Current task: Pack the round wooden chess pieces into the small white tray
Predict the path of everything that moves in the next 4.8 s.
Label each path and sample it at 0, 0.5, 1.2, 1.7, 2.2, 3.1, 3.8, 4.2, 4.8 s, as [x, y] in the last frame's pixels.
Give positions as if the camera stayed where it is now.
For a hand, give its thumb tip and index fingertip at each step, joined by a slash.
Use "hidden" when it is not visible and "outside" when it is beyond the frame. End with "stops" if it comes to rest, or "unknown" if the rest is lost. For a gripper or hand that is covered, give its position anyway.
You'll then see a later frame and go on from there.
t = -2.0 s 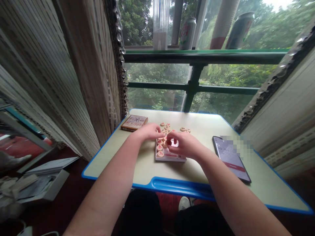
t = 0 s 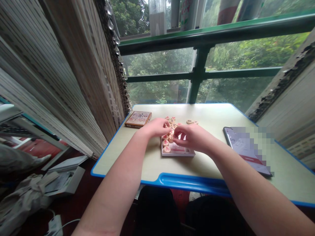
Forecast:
round wooden chess piece: [172, 138] [171, 141] [172, 145] stops
left hand: [171, 130]/[169, 129] [171, 137]/[170, 129] [172, 133]/[170, 130] [169, 128]/[168, 130] [169, 129]/[169, 128] [168, 125]/[167, 128] [169, 112]/[173, 117] [175, 112]/[177, 121] [174, 113]/[176, 122]
right hand: [175, 139]/[175, 138] [177, 148]/[174, 147] [176, 147]/[174, 148] [176, 146]/[176, 146] [176, 146]/[176, 146] [173, 145]/[172, 148] [189, 124]/[178, 124] [190, 125]/[182, 125] [187, 124]/[182, 123]

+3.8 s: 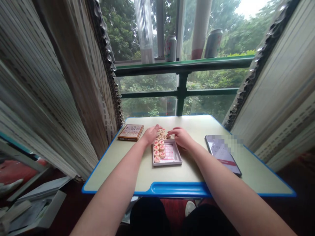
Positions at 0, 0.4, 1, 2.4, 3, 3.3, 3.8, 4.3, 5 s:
round wooden chess piece: hidden [163, 132] [164, 131] [168, 130] [163, 149] [163, 155] stops
left hand: [159, 124]/[163, 129] [163, 125]/[166, 132] [162, 126]/[165, 133] [169, 133]/[169, 129] [162, 149]/[162, 141] [157, 149]/[160, 146] [152, 148]/[157, 143] [147, 150]/[154, 146] [153, 146]/[153, 138]
right hand: [176, 135]/[167, 135] [178, 135]/[171, 135] [175, 134]/[171, 133] [169, 134]/[169, 129] [167, 152]/[166, 148] [164, 156]/[165, 154] [162, 156]/[163, 154] [166, 154]/[165, 154] [169, 142]/[169, 138]

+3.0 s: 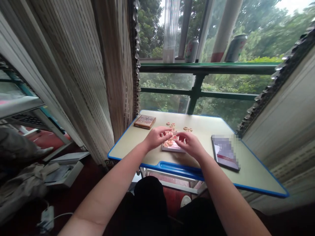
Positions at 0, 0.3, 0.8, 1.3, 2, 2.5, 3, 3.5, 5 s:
left hand: [173, 136]/[173, 131] [168, 137]/[171, 136] [164, 136]/[168, 133] [159, 137]/[165, 135] [164, 135]/[165, 129] [164, 136]/[165, 129] [166, 135]/[167, 131] [166, 134]/[165, 130] [173, 121]/[173, 127]
right hand: [176, 140]/[175, 137] [173, 144]/[174, 143] [171, 144]/[172, 143] [174, 143]/[173, 143] [178, 134]/[178, 131] [179, 133]/[177, 135] [181, 131]/[180, 137] [181, 132]/[180, 138] [180, 126]/[179, 128]

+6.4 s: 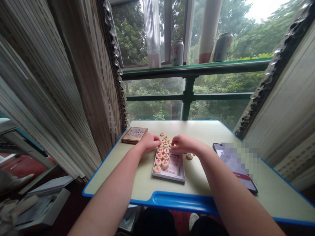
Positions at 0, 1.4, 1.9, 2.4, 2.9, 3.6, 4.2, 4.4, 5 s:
round wooden chess piece: [171, 146] [166, 146] [166, 159] [165, 164] [163, 163] [161, 161] stops
left hand: [159, 143]/[160, 146] [143, 130]/[155, 134] [140, 144]/[149, 150] [142, 147]/[149, 156] [143, 147]/[150, 153] [160, 162]/[161, 159] [152, 161]/[157, 161] [151, 161]/[156, 162] [159, 161]/[160, 161]
right hand: [173, 149]/[172, 148] [167, 148]/[163, 142] [163, 161]/[166, 156] [165, 165]/[166, 166] [166, 167]/[166, 165] [161, 164]/[167, 159] [162, 156]/[170, 153] [162, 156]/[170, 153] [160, 166]/[163, 159]

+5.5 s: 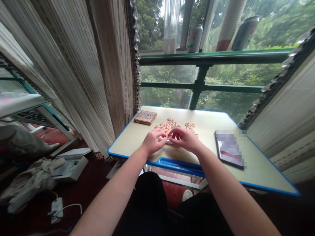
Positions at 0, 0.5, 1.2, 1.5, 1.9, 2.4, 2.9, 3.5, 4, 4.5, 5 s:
left hand: [167, 138]/[167, 138] [161, 136]/[166, 136] [160, 136]/[166, 137] [161, 136]/[166, 139] [160, 136]/[166, 139] [160, 135]/[165, 138] [160, 135]/[165, 138] [163, 136]/[168, 137] [169, 138]/[169, 140] [168, 135]/[167, 139] [161, 129]/[164, 135]

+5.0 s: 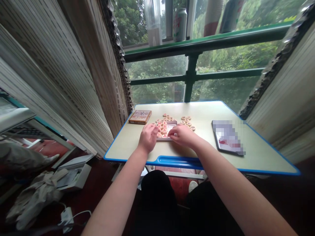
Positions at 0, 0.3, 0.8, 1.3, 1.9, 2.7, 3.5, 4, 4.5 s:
left hand: [156, 126]/[160, 132] [155, 126]/[160, 132] [156, 126]/[160, 132] [156, 125]/[158, 134] [157, 126]/[158, 135] [157, 126]/[157, 134] [156, 125]/[158, 134] [166, 115]/[171, 113] [153, 104]/[160, 108]
right hand: [170, 135]/[168, 137] [170, 135]/[168, 137] [171, 135]/[168, 136] [166, 135]/[162, 134] [166, 137]/[162, 136] [166, 136]/[162, 136] [171, 127]/[167, 125] [176, 121]/[173, 122] [179, 116]/[177, 117]

